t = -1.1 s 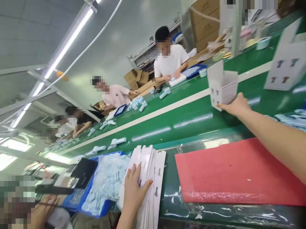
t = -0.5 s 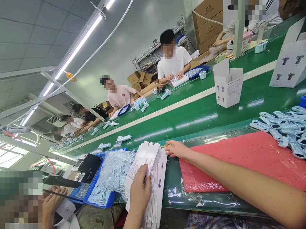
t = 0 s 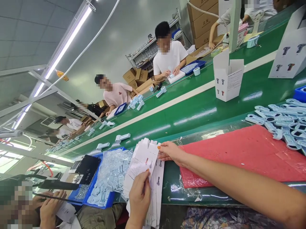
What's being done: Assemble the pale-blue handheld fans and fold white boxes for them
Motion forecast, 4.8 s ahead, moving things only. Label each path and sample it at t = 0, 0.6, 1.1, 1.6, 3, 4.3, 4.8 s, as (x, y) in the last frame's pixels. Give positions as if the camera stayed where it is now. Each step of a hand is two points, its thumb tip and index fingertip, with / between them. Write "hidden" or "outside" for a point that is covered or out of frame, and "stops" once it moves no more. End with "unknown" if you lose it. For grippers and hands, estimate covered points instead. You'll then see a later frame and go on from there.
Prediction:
white printed fan box: (142, 167) (171, 159) (208, 131) (245, 135) (249, 143) (200, 114) (220, 68)
left hand: (148, 183)/(151, 174) (157, 148)/(159, 136) (208, 147)/(197, 126) (227, 151)/(206, 123) (214, 141)/(202, 131) (184, 128)/(174, 119) unknown
right hand: (155, 150)/(159, 148) (195, 158)/(189, 157) (251, 120)/(232, 114) (268, 159)/(257, 155) (220, 162)/(230, 122) (222, 147)/(216, 134) (211, 89)/(225, 76)

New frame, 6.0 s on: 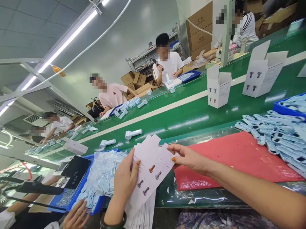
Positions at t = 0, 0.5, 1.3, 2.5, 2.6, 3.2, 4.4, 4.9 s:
white printed fan box: (148, 173) (202, 144) (198, 147) (200, 145) (201, 146) (206, 149) (192, 124) (202, 86)
left hand: (139, 163)/(136, 150) (202, 159)/(191, 138) (211, 160)/(192, 133) (204, 153)/(199, 139) (198, 143)/(195, 134) (205, 144)/(199, 128) (181, 120)/(166, 115) (170, 149)/(165, 138)

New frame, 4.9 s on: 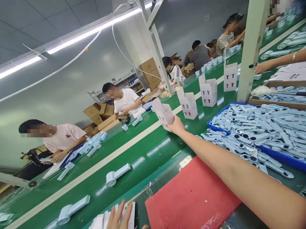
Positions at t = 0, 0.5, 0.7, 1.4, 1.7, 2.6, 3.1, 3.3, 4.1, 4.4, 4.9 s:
white printed fan box: (164, 114) (166, 121) (182, 116) stops
white printed fan box: hidden outside outside (151, 228) (173, 195) (200, 221) outside (198, 226) outside outside outside
left hand: (142, 213)/(135, 194) outside outside outside/(134, 197) (177, 218)/(165, 183) (191, 217)/(178, 204) (184, 222)/(180, 206) (189, 220)/(179, 202) (170, 206)/(162, 185) (172, 205)/(164, 184) (141, 211)/(144, 172)
right hand: (167, 122)/(171, 116) (169, 132)/(174, 129) (147, 175)/(148, 172) (166, 228)/(162, 211) unknown

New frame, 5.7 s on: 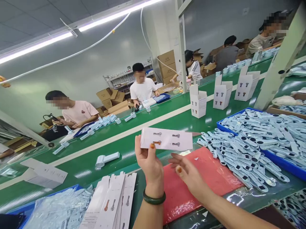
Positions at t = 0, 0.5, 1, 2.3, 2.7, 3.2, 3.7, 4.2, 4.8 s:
white printed fan box: (166, 139) (187, 114) (194, 105) stops
white printed fan box: hidden (95, 207) (95, 207) (94, 225) (93, 226) (99, 224) (94, 225) outside (194, 157)
left hand: (156, 146)/(142, 138) (138, 193)/(129, 177) (110, 214)/(114, 201) (89, 203)/(83, 193) (91, 203)/(87, 193) (98, 225)/(92, 208) outside/(94, 216) (107, 197)/(105, 181) (175, 180)/(168, 148)

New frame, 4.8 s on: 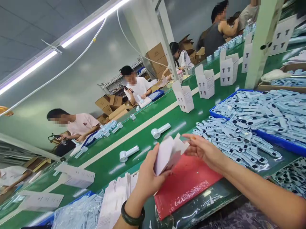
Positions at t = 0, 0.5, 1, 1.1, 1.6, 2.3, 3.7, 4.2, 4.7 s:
white printed fan box: (170, 153) (175, 157) (181, 164) (182, 164) (169, 161) (177, 165) (177, 103) (181, 96) (181, 96)
white printed fan box: hidden hidden hidden hidden hidden hidden (115, 211) (132, 206) (123, 212)
left hand: (171, 173)/(161, 145) (182, 173)/(162, 144) (170, 162)/(172, 150) (175, 165)/(175, 153) (167, 184)/(156, 160) (168, 162)/(164, 143) (126, 218)/(120, 204) outside/(138, 216) (106, 203)/(102, 193)
right hand: (186, 142)/(180, 139) (193, 169)/(186, 166) (189, 166)/(181, 158) (182, 161)/(177, 157) (178, 187)/(172, 141) (179, 180)/(175, 148) (175, 110)/(181, 104) (140, 188)/(136, 183) (139, 185)/(136, 176)

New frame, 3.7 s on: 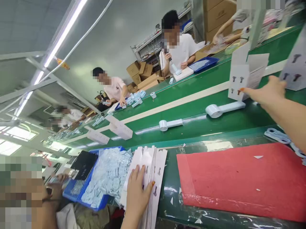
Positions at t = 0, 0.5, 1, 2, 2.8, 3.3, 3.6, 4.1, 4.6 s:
white printed fan box: (247, 76) (267, 64) stops
white printed fan box: (139, 170) (153, 173) (145, 173) (171, 173) (223, 157) (227, 158) (227, 155) (234, 160) (228, 164)
left hand: (148, 180)/(143, 167) (155, 202)/(163, 190) (134, 165)/(130, 155) (176, 173)/(173, 151) (242, 188)/(222, 144) (234, 171)/(255, 162) (229, 164)/(274, 164) (241, 191)/(228, 161) (228, 167)/(224, 147)
right hand: (239, 87)/(257, 78) (168, 168)/(163, 159) (165, 162)/(163, 151) (197, 174)/(192, 165) outside outside/(288, 167) (281, 175)/(277, 167) (265, 215)/(295, 145) (236, 194)/(256, 155)

